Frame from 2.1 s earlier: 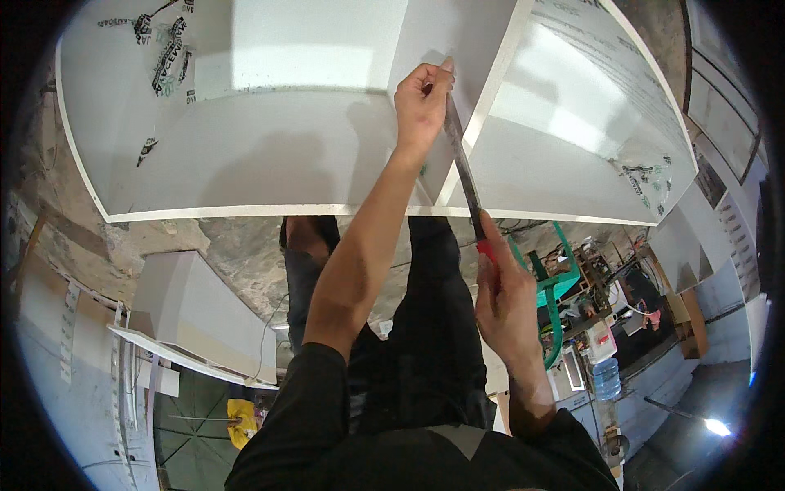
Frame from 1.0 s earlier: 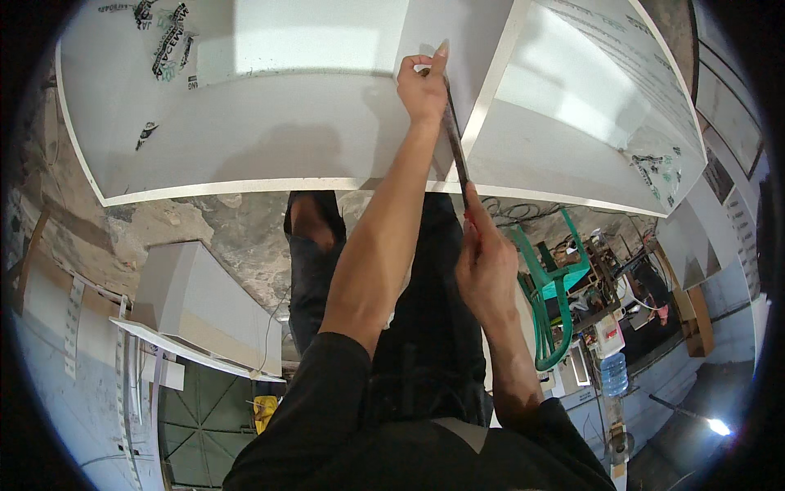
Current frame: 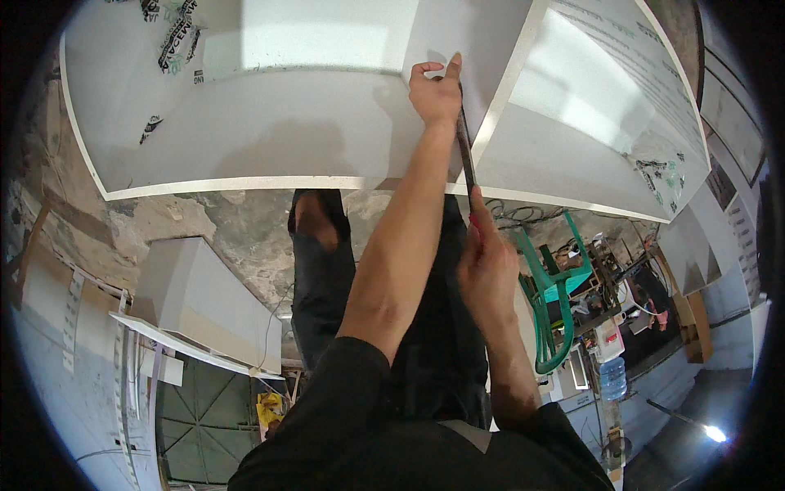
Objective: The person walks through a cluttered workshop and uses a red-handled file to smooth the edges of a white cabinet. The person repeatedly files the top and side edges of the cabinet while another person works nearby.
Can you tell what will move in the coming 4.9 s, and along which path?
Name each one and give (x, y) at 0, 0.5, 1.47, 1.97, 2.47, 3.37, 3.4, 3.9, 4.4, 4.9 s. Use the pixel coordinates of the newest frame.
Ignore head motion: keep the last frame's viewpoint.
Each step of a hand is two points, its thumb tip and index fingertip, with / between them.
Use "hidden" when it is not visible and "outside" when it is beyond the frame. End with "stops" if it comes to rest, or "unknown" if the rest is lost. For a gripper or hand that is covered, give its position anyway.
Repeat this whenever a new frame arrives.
red-handled metal file: (469, 169) (466, 161) (466, 171) (468, 171) (466, 173) (458, 172) (458, 171) (461, 174) (460, 175) (570, 228)
left hand: (458, 58)/(439, 69) (452, 58)/(431, 60) (451, 72)/(431, 70) (454, 75)/(438, 70) (449, 81)/(433, 73) (439, 89)/(429, 80) (439, 89)/(428, 80) (437, 92)/(429, 85) (437, 91)/(427, 86) (460, 180)/(438, 133)
right hand: (475, 239)/(483, 188) (468, 227)/(478, 180) (467, 231)/(476, 186) (468, 240)/(480, 194) (466, 236)/(476, 190) (461, 232)/(469, 188) (462, 232)/(470, 187) (468, 237)/(473, 189) (468, 235)/(473, 191) (560, 291)/(568, 258)

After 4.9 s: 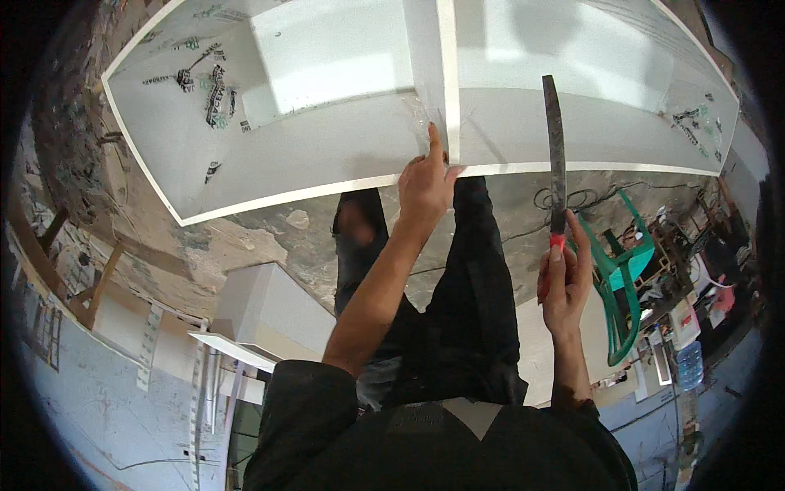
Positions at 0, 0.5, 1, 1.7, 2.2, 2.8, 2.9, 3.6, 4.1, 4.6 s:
red-handled metal file: (558, 184) (566, 195) (535, 180) (456, 118) (456, 110) (448, 106) (446, 103) (446, 113) (448, 116) (455, 128)
left hand: (459, 167)/(430, 131) (435, 180)/(411, 148) (408, 182)/(397, 157) (420, 32)/(436, 41) (431, 27)/(420, 32) (432, 26)/(418, 24) (429, 27)/(414, 25) (430, 36)/(416, 33) (433, 39)/(417, 36) (434, 43)/(412, 39)
right hand: (559, 248)/(566, 216) (567, 248)/(574, 219) (541, 242)/(547, 209) (486, 177)/(477, 130) (481, 177)/(474, 123) (466, 171)/(462, 119) (466, 169)/(463, 116) (466, 180)/(462, 130) (466, 184)/(463, 133) (467, 191)/(465, 139)

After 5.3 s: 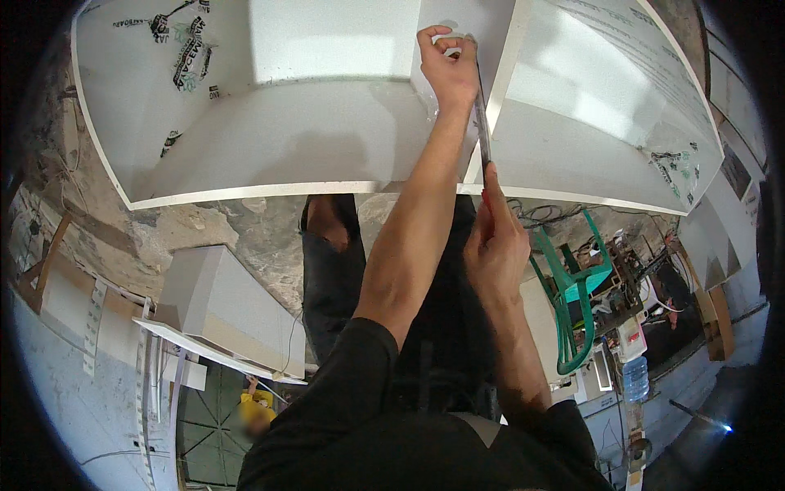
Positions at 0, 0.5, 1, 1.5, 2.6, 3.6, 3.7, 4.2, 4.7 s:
red-handled metal file: (485, 142) (471, 142) (472, 150) (475, 153) (471, 159) (553, 252) (574, 254) (556, 224) (547, 181)
left hand: (465, 41)/(442, 31) (458, 48)/(437, 40) (460, 55)/(438, 47) (460, 55)/(437, 48) (454, 67)/(437, 60) (476, 140)/(448, 110) (470, 140)/(444, 119) (526, 159)/(546, 105) (492, 104)/(517, 98)
right hand: (480, 218)/(497, 162) (473, 215)/(485, 161) (472, 222)/(484, 168) (474, 222)/(488, 167) (471, 225)/(483, 174) (533, 311)/(541, 287) (548, 306)/(555, 283) (541, 279)/(556, 252) (533, 232)/(544, 205)

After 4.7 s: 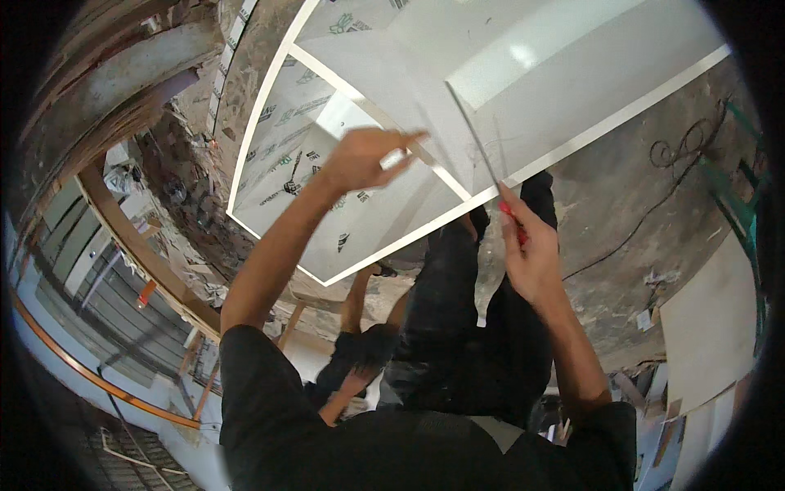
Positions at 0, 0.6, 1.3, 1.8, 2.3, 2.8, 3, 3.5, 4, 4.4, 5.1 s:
red-handled metal file: (488, 166) (393, 139) (399, 136) (414, 138) (426, 160) (421, 153) (403, 149) (410, 153) (421, 162) (425, 164) (434, 167)
left hand: (404, 156)/(419, 131) (376, 78)/(374, 70) (378, 74)/(381, 63) (390, 76)/(394, 68) (407, 91)/(410, 80) (399, 83)/(403, 71) (385, 75)/(388, 65) (393, 81)/(393, 72) (403, 90)/(406, 78) (407, 94)/(410, 82) (410, 97)/(415, 81)
right hand: (504, 218)/(503, 186) (411, 200)/(411, 161) (421, 189)/(419, 155) (434, 184)/(430, 157) (445, 202)/(442, 179) (441, 194)/(440, 173) (422, 191)/(421, 170) (430, 194)/(429, 170) (443, 202)/(439, 181) (447, 205)/(445, 185) (457, 208)/(453, 189)

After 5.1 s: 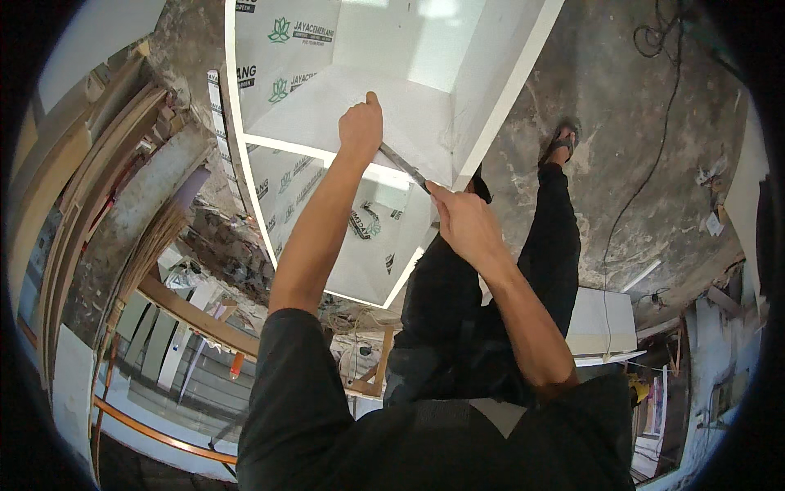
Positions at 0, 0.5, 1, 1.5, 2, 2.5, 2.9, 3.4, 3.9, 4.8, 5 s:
red-handled metal file: (413, 173) (416, 178) (421, 172) (428, 171) (430, 174) (435, 181) (437, 179) (452, 173) (580, 93) (482, 178) (475, 179)
left hand: (369, 119)/(367, 102) (373, 122)/(369, 107) (380, 118)/(376, 103) (387, 119)/(384, 102) (397, 121)/(394, 108) (402, 121)/(400, 113) (405, 122)/(404, 112) (411, 115)/(401, 96) (459, 188)/(457, 166) (438, 85)/(454, 100) (468, 85)/(476, 106)
right hand: (442, 204)/(433, 187) (445, 207)/(438, 191) (448, 205)/(441, 190) (454, 203)/(447, 187) (456, 209)/(450, 196) (459, 210)/(453, 198) (461, 211)/(456, 198) (477, 212)/(474, 195) (627, 170)/(615, 141) (504, 226)/(498, 193) (479, 236)/(486, 198)

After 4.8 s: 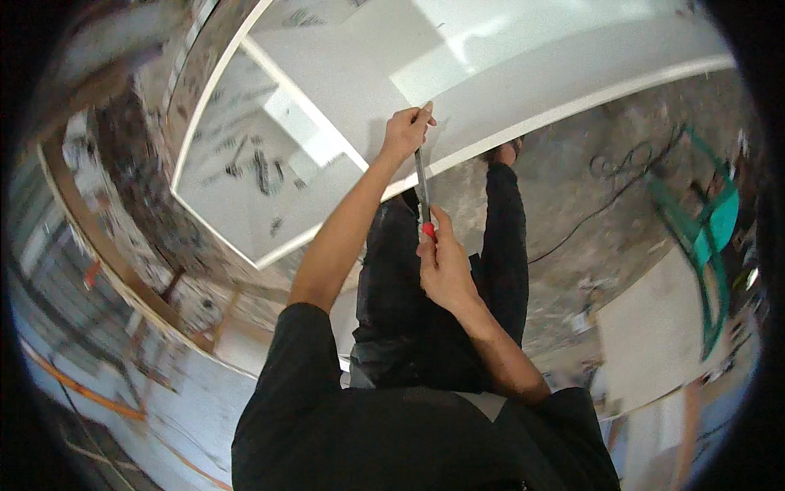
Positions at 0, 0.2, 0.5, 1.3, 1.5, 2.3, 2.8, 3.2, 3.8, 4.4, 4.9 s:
red-handled metal file: (423, 194) (414, 192) (408, 195) (410, 196) (406, 191) (477, 222) (424, 193) (420, 192) (420, 183) (417, 183) (418, 189)
left hand: (431, 104)/(432, 122) (451, 119)/(444, 136) (465, 126)/(453, 133) (464, 129)/(461, 118) (458, 126)/(452, 114) (421, 201)/(431, 164) (462, 124)/(462, 125) (466, 123)/(462, 122) (466, 123)/(457, 103) (463, 128)/(456, 106) (462, 128)/(455, 109)
right hand: (429, 240)/(435, 213) (401, 238)/(420, 211) (385, 240)/(411, 214) (384, 238)/(407, 215) (382, 230)/(403, 208) (435, 275)/(458, 253) (405, 239)/(425, 212) (392, 233)/(417, 209) (398, 221)/(419, 199) (392, 216)/(415, 195) (396, 222)/(418, 200)

